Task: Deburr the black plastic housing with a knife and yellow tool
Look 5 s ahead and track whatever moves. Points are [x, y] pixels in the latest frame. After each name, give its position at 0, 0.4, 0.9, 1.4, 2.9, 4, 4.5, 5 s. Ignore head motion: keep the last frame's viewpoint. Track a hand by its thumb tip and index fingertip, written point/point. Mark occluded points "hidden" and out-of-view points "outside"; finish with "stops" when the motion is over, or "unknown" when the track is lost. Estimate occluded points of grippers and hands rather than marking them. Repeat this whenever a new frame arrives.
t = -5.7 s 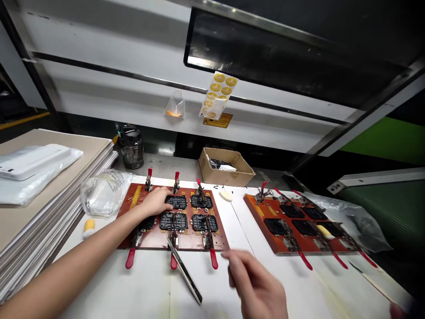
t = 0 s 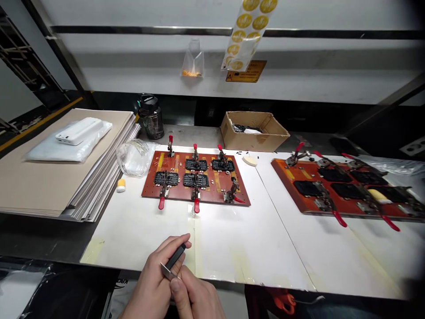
black plastic housing: [175, 258] [174, 260] [167, 270] [174, 276] [177, 255] [178, 258] [181, 255] [169, 260]
utility knife: hidden [168, 273] [173, 272] [199, 261] [171, 267] [203, 247] [221, 246] [204, 246]
left hand: [184, 249]/[190, 236] [182, 253]/[189, 237] [177, 262]/[186, 245] [186, 270]/[192, 246] [179, 262]/[192, 244] [188, 252]/[194, 240] [191, 251]/[195, 254] [173, 237]/[181, 231]

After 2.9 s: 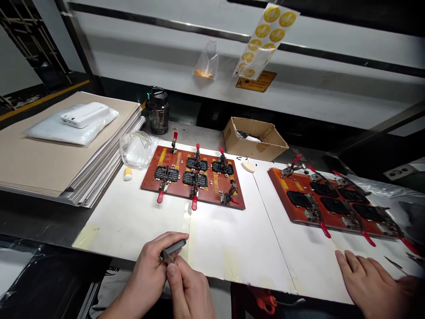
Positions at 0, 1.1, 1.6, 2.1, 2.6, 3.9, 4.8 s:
black plastic housing: [174, 248] [175, 251] [178, 248] [166, 251] [160, 247] [169, 245] [163, 250]
utility knife: [167, 259] [200, 243] [216, 243] [201, 242] [173, 269] [198, 263] [193, 268]
left hand: [175, 255]/[189, 239] [185, 245]/[191, 235] [189, 245]/[191, 249] [173, 230]/[179, 225] [162, 229]/[168, 220] [174, 230]/[176, 226] [170, 231]/[171, 237]
right hand: [168, 266]/[167, 285] [189, 240]/[187, 236] [214, 228]/[207, 239] [203, 242]/[193, 238] [175, 269]/[186, 292] [183, 260]/[183, 256] [186, 270]/[183, 267]

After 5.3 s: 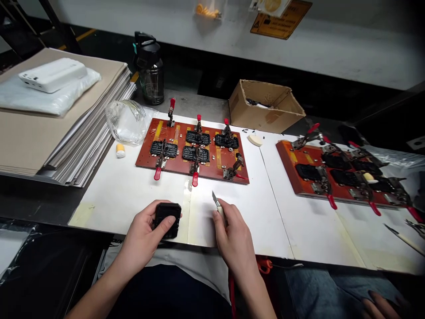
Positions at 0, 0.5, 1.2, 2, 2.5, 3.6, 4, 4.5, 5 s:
black plastic housing: [167, 221] [167, 221] [166, 202] [168, 206] stops
utility knife: [218, 207] [225, 219] stops
yellow and white deburring tool: [120, 151] [120, 151] [119, 153] [193, 214] [175, 221] [178, 227] [179, 202] [184, 200] [185, 198]
left hand: [174, 216]/[176, 209] [155, 221]/[166, 197] [126, 159]/[120, 148] [167, 222]/[168, 192] [165, 225]/[168, 193] [167, 228]/[171, 195] stops
right hand: [216, 211]/[213, 200] [170, 239]/[178, 212] [182, 223]/[182, 213] [190, 216]/[190, 210] [174, 222]/[169, 215] [180, 226]/[173, 214] [179, 206]/[175, 197] [181, 201]/[182, 199] [182, 209]/[180, 204]

